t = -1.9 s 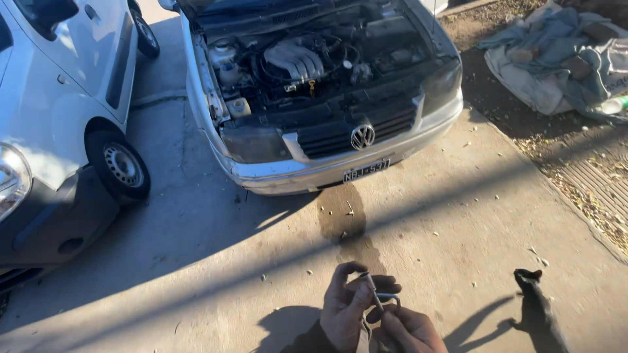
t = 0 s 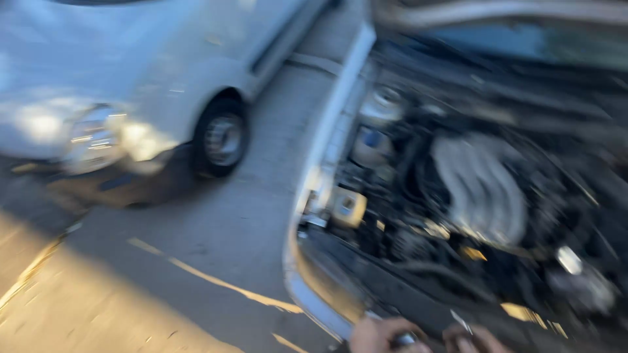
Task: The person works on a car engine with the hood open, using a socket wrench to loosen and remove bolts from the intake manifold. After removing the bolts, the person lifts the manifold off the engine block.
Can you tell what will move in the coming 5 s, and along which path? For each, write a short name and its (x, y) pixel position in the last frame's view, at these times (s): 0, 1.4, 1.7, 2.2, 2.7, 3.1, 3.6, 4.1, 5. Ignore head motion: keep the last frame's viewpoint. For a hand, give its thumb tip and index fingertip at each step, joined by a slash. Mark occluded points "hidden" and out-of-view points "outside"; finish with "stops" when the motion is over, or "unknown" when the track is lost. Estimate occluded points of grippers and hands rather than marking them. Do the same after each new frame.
L-shaped metal hex key: (461, 323) (558, 208) (524, 253) (558, 243) (566, 237) (563, 216) (551, 216) (531, 206) (527, 199)
chrome socket wrench: (397, 336) hidden (464, 220) (476, 212) (492, 195) (473, 211) (468, 208) (463, 209) (479, 187)
right hand: (463, 334)/(458, 324) (551, 212)/(551, 208) (519, 255)/(530, 248) (546, 237)/(553, 237) (548, 234)/(559, 238) (559, 219)/(548, 217) (557, 216)/(556, 213) (535, 206)/(534, 204) (532, 203)/(533, 198)

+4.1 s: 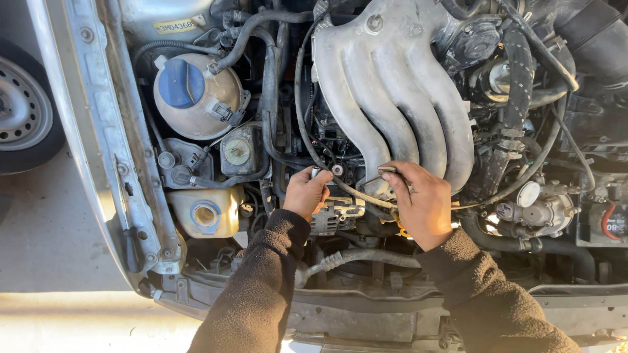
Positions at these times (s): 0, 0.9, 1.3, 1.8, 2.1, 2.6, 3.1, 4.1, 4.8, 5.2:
L-shaped metal hex key: (383, 174) (372, 170) (377, 170) (379, 171) (382, 171) (375, 172) (380, 183) (371, 195) (374, 187) (370, 179)
chrome socket wrench: (314, 177) (299, 188) (341, 183) (357, 187) (359, 190) (393, 234) (416, 242) (329, 167) (337, 187) (332, 183)
left hand: (329, 172)/(329, 179) (352, 178)/(338, 167) (375, 182)/(363, 175) (382, 174)/(382, 185) (381, 174)/(383, 184) (382, 177)/(392, 188) (384, 184)/(400, 199) (380, 207)/(373, 186) (391, 180)/(389, 178) (395, 174)/(366, 176)
right hand: (388, 173)/(387, 166) (380, 175)/(380, 165) (383, 175)/(381, 162) (382, 176)/(380, 164) (385, 179)/(383, 165) (379, 182)/(375, 169) (383, 193)/(381, 175) (369, 189)/(367, 178) (363, 193)/(363, 182) (362, 189)/(365, 181)

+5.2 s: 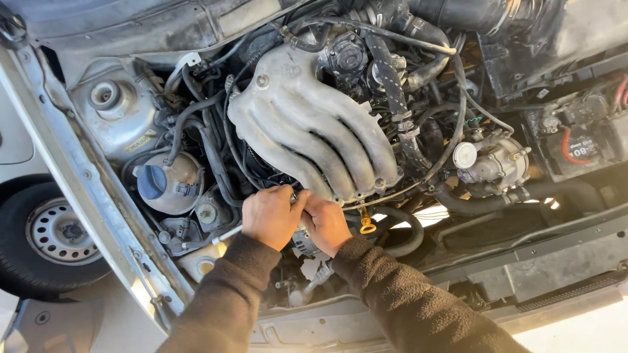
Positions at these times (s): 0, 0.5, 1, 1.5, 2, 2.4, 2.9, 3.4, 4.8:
L-shaped metal hex key: (303, 204) (300, 207) (299, 210) (305, 211) (313, 215) (295, 218) (302, 213) (296, 219) hidden
chrome socket wrench: (258, 221) (252, 208) (256, 193) (250, 218) (261, 203) (245, 203) (285, 222) (279, 220) (266, 217)
left hand: (310, 195)/(289, 205) (298, 199)/(292, 173) (296, 212)/(299, 202) (285, 216)/(292, 187) (305, 217)/(299, 210) (289, 209)/(292, 185) (296, 205)/(285, 219) (300, 208)/(285, 216) (305, 225)/(307, 216)

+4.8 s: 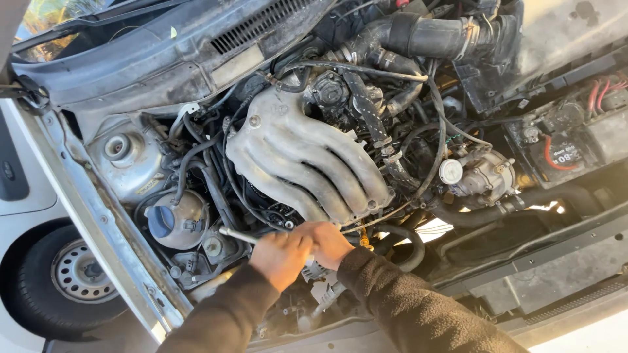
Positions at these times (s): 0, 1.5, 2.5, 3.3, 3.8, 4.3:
L-shaped metal hex key: hidden (299, 234) (311, 224) (302, 224) (314, 216) (309, 220)
chrome socket wrench: (263, 243) (268, 266) (258, 243) (251, 246) (262, 241) outside
left hand: (301, 248)/(302, 240) (305, 247)/(290, 243) (305, 227)/(287, 231) (286, 228)/(282, 218) (301, 223)/(288, 223) outside/(329, 342)
right hand: (305, 242)/(297, 235) (304, 232)/(298, 225) (307, 228)/(302, 220) (302, 227)/(300, 220) (304, 226)/(300, 214) (303, 227)/(302, 220)

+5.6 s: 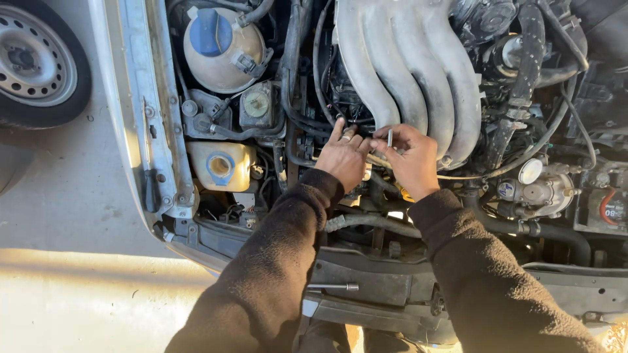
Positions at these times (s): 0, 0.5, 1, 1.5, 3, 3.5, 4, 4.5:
L-shaped metal hex key: (390, 140) (383, 130) (389, 119) (427, 216) (506, 143) (512, 148) (494, 141) (490, 138)
left hand: (363, 157)/(364, 141) (358, 159)/(360, 156) (378, 148)/(370, 143) (297, 270)/(297, 266) (353, 225)/(347, 218) (524, 147)/(511, 131) (493, 150)/(482, 130) (490, 143)/(481, 129)
right hand: (376, 142)/(380, 137) (383, 141)/(379, 133) (390, 126)/(387, 116) (429, 217)/(431, 205) (492, 156)/(496, 153) (488, 157)/(494, 148) (488, 155)/(494, 145) (487, 153)/(492, 143)

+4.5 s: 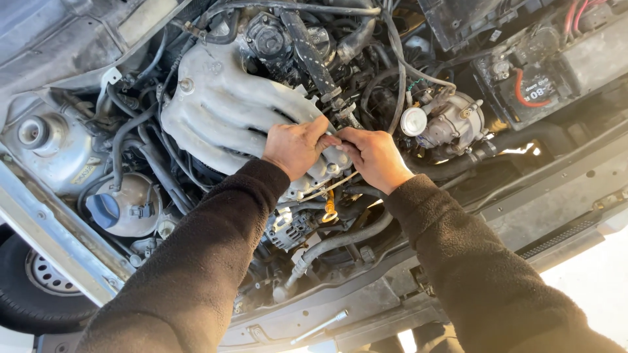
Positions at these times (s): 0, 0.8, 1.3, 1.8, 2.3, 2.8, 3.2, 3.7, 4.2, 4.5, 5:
L-shaped metal hex key: (332, 134) (333, 137) (332, 128) (333, 128) (332, 125) (332, 134) (358, 133) (348, 123) (350, 133) (352, 127) (344, 137)
chrome socket wrench: (317, 329) (321, 326) (278, 112) (283, 105) (281, 137) (287, 166) (313, 152) (313, 122) (310, 159) (306, 122) (309, 153)
left hand: (336, 138)/(318, 134) (327, 320)/(325, 313) (306, 124)/(305, 112) (324, 132)/(311, 116) (326, 130)/(308, 130) (335, 143)/(318, 145) (348, 130)/(329, 139) (342, 109)/(328, 116) (337, 153)/(332, 137) (341, 125)/(329, 120) (342, 141)/(329, 137)
right hand: (339, 147)/(335, 137) (333, 143)/(333, 135) (337, 141)/(336, 131) (337, 141)/(336, 133) (338, 138)/(337, 132) (341, 147)/(336, 135) (343, 138)/(344, 129) (335, 140)/(336, 132) (340, 131)/(337, 124) (338, 138)/(333, 130) (339, 139)/(332, 130)

